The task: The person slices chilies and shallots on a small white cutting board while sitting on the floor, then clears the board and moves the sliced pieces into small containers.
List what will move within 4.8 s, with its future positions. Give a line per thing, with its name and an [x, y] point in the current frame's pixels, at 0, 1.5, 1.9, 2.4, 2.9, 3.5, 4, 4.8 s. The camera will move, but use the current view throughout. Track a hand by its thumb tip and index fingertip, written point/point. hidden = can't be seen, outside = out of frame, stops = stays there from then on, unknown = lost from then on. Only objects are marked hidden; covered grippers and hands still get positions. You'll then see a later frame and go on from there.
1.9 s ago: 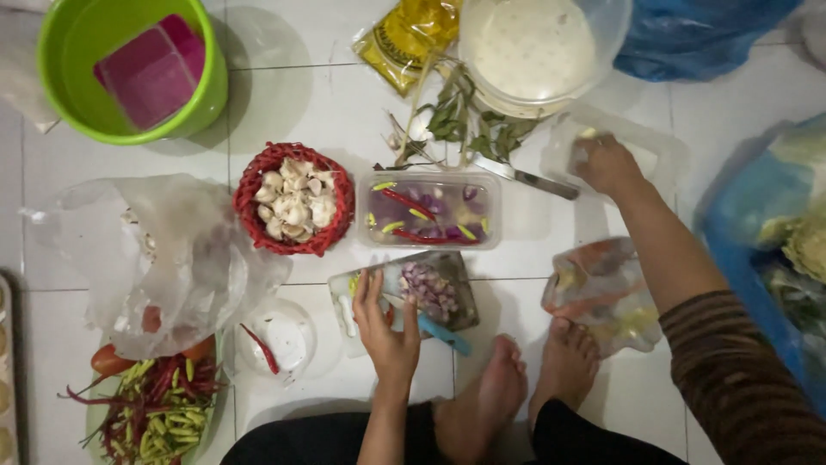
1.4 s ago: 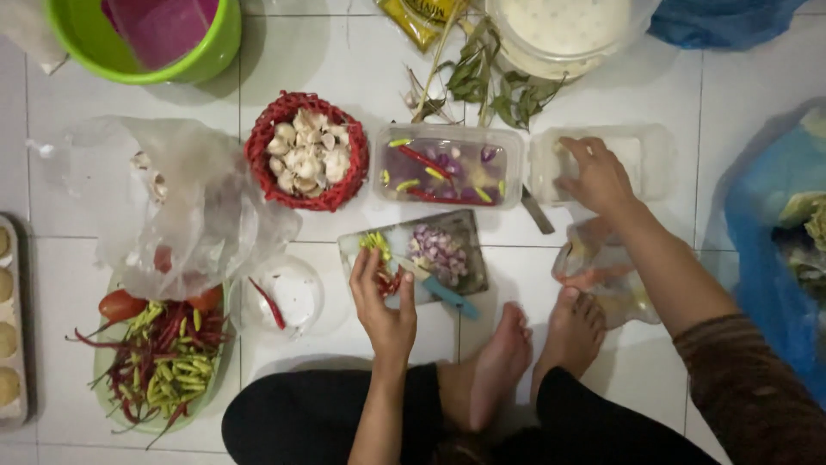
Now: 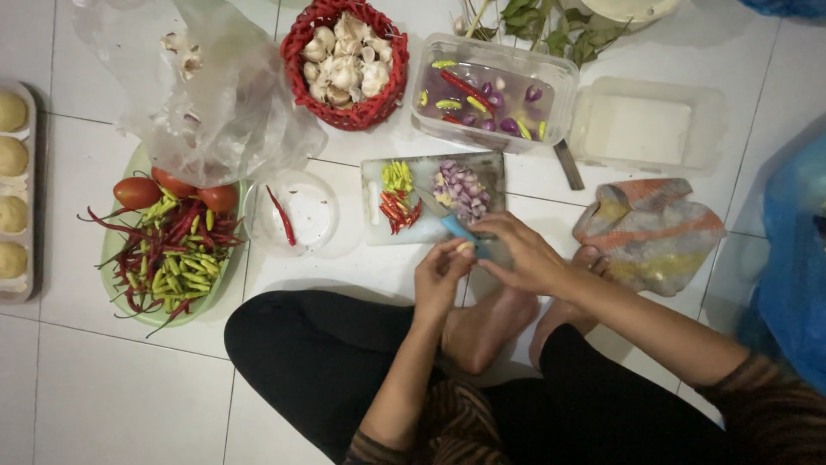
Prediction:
blue-handled knife: [449, 223] [498, 210] [487, 225] [494, 224] [497, 214] [499, 205] [504, 206] [521, 214]
peeled garlic clove: [465, 248] [446, 225] [445, 225] [441, 226] [450, 224] [447, 229] [442, 219] [423, 216]
left hand: [472, 252]/[463, 238] [449, 225]/[433, 201] [451, 227]/[432, 203] [448, 228]/[427, 205] [454, 226]/[438, 200] [450, 229]/[435, 201] [448, 225]/[428, 199] [432, 223]/[420, 207]
right hand: [479, 259]/[471, 225] [516, 233]/[508, 212] [506, 247]/[495, 223] [525, 237]/[510, 221] [526, 226]/[512, 212] [525, 221]/[512, 204] [528, 224]/[515, 204] [542, 231]/[538, 211]

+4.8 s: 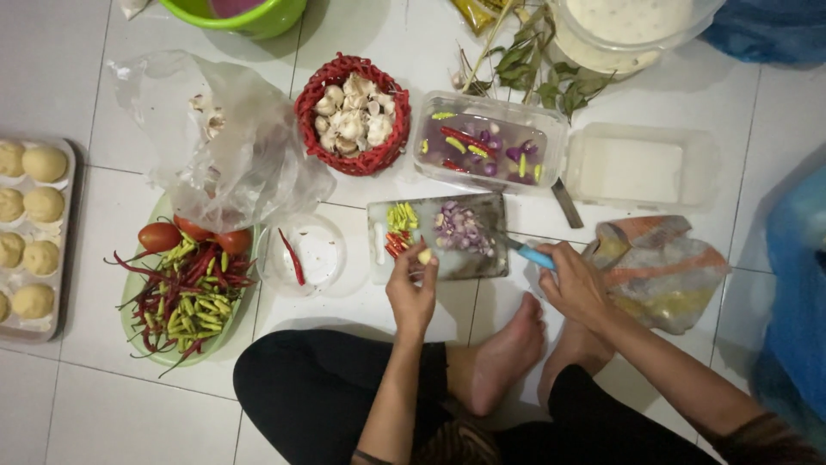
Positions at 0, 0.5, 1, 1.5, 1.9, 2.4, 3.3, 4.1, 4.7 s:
blue-handled knife: [521, 251] [530, 267] [527, 286] [512, 303] [646, 111] [661, 55] outside [769, 149] [531, 267]
peeled garlic clove: [425, 256] [412, 251] [386, 254] [505, 285] [490, 276] [484, 276] [483, 280] [498, 284] [518, 280]
large clear round tub: [635, 13] [635, 13] [635, 13] [635, 13] [635, 13] [662, 2] outside [801, 90] [763, 116]
left hand: [434, 261]/[423, 246] [423, 258]/[411, 242] [398, 262]/[378, 241] [518, 294]/[499, 257] [494, 283]/[484, 258] [489, 282]/[481, 261] [486, 286]/[480, 265] [498, 289]/[491, 267] [524, 274]/[504, 249]
right hand: [543, 268]/[538, 249] [540, 279]/[535, 258] [535, 287]/[525, 268] [516, 295]/[506, 276] [644, 124]/[672, 65] [683, 83]/[681, 57] outside [760, 160]/[773, 162] [522, 278]/[516, 255]

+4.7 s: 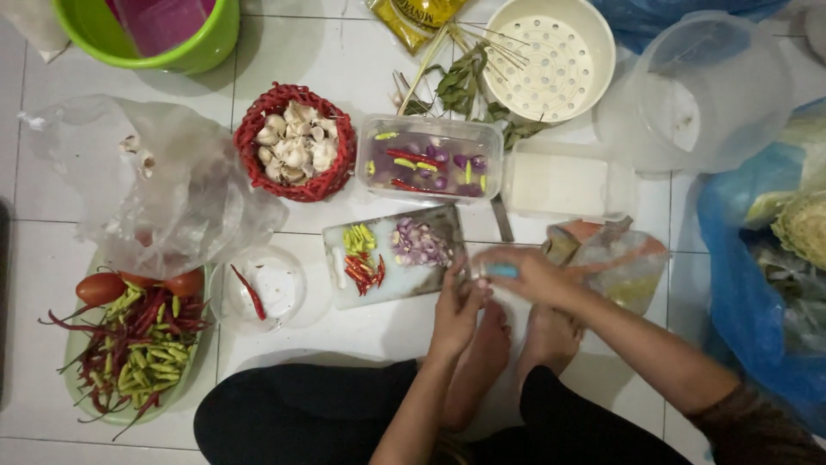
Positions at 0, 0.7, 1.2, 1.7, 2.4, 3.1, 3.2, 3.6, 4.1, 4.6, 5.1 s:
blue-handled knife: [490, 270] [529, 209] [526, 273] [525, 252] [470, 273] [478, 265] [475, 266] [527, 252] [555, 274] [546, 256] [566, 238]
small white cutting board: [395, 256] [395, 256] [395, 256] [395, 256] [395, 253] [401, 259] [398, 261] [415, 283] [509, 261] [521, 249] [512, 253]
shallow clear rectangular container: [569, 181] [564, 186] [547, 219] [549, 217] [561, 206] stops
pile of sliced shallots: [421, 243] [421, 243] [421, 243] [421, 243] [421, 243] [426, 246] [423, 248] [441, 268] [538, 234] [549, 222] [545, 224]
left hand: [484, 278]/[464, 255] [477, 292]/[472, 277] [471, 299]/[466, 285] [452, 293]/[445, 280] [361, 283]/[326, 272] [340, 285]/[342, 292] [333, 289]/[340, 293] [343, 326]/[356, 332] [454, 302]/[430, 303] [471, 288]/[443, 293] [456, 296]/[425, 299]
right hand: [483, 282]/[475, 260] [528, 223]/[532, 209] [536, 285]/[529, 275] [529, 274]/[530, 246] [481, 293]/[479, 276] [484, 286]/[484, 273] [482, 288]/[481, 274] [531, 279]/[527, 263] [576, 302]/[569, 274] [558, 278]/[556, 258] [577, 258]/[576, 236]

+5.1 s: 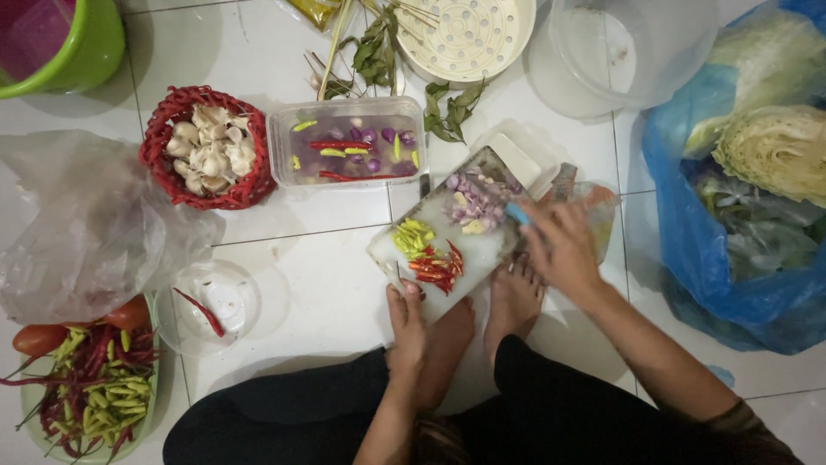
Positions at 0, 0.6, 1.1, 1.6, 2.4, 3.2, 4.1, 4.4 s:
blue-handled knife: [508, 208] [501, 208] [517, 182] [531, 206] [518, 192] [500, 198] [513, 188] [547, 216]
small white cutting board: [452, 234] [455, 232] [456, 231] [452, 232] [449, 235] [441, 240] [436, 243] [429, 242]
pile of sliced shallots: [480, 198] [501, 182] [511, 177] [514, 170] [513, 161] stops
left hand: [408, 284]/[385, 289] [404, 267]/[411, 268] [397, 264]/[404, 265] [390, 268]/[397, 269] [394, 271]/[401, 272] [386, 276]/[394, 276] [376, 281]/[385, 281] [367, 285]/[376, 284]
right hand: [523, 226]/[518, 204] [517, 224]/[508, 209] [535, 198]/[528, 181] [553, 213]/[539, 202] [532, 212]/[527, 195] [508, 221]/[501, 199] [526, 215]/[524, 195] [571, 219]/[555, 205]

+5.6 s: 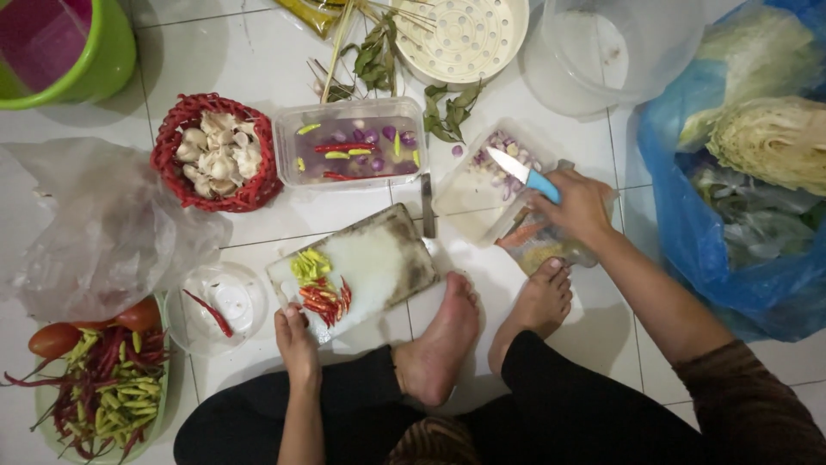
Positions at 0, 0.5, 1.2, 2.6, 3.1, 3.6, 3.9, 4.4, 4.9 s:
blue-handled knife: [525, 174] [526, 164] [556, 156] [579, 155] [579, 162] [580, 166] [574, 165] [596, 156] [574, 160]
gray cloth with orange and yellow stripes: [552, 229] [552, 229] [584, 200] [616, 182] [605, 183] [599, 183] [597, 186] [601, 195] [603, 202]
left hand: [290, 310]/[301, 313] [298, 297]/[296, 294] [439, 189]/[445, 170] [466, 130]/[470, 116] [454, 162]/[462, 146] [435, 147]/[440, 145] [439, 139]/[441, 141] [494, 188]/[505, 171] [527, 230]/[521, 196]
right hand: [532, 195]/[540, 187] [533, 182]/[532, 160] [558, 186]/[558, 166] [569, 181]/[570, 173] [565, 186]/[565, 181] [572, 191]/[573, 185] [568, 189]/[568, 181] [585, 185]/[586, 170] [559, 186]/[566, 173]

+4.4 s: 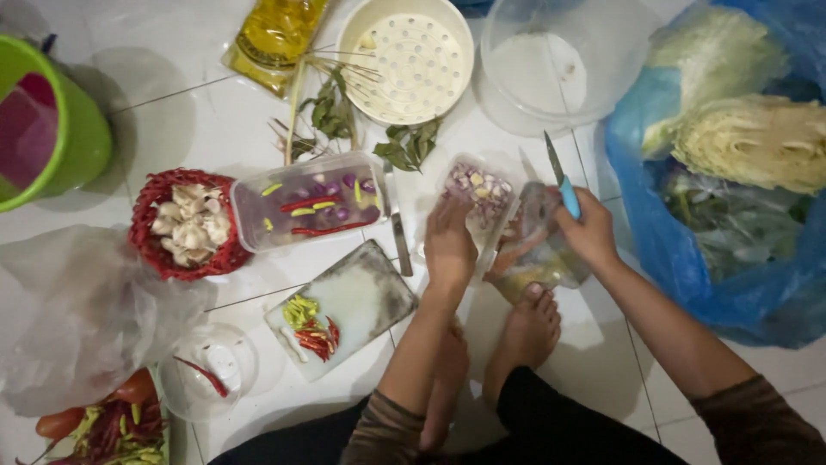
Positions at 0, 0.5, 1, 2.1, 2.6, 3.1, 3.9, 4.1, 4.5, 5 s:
blue-handled knife: [563, 178] [544, 182] [549, 189] [554, 227] [537, 201] [560, 168] [555, 210] [551, 212] [530, 223] [451, 286]
shallow clear rectangular container: [472, 214] [458, 205] stops
gray cloth with orange and yellow stripes: [539, 245] [539, 247] [538, 246] [532, 242] [529, 244] [537, 240] [585, 209] [588, 217] stops
left hand: [462, 224]/[470, 206] [503, 261]/[490, 230] [513, 257]/[489, 235] [523, 253]/[516, 233] [522, 255]/[510, 228] [551, 282]/[543, 268] [471, 343]/[474, 317] [425, 337]/[422, 324] [386, 347]/[383, 329] [421, 324]/[433, 316]
right hand: [556, 209]/[556, 193] [532, 211]/[538, 196] [538, 215]/[542, 200] [557, 229]/[555, 227] [547, 207]/[543, 198] [560, 186]/[573, 160] [549, 227]/[559, 215] [540, 230]/[543, 222] [528, 246]/[542, 243] [446, 318]/[455, 294]

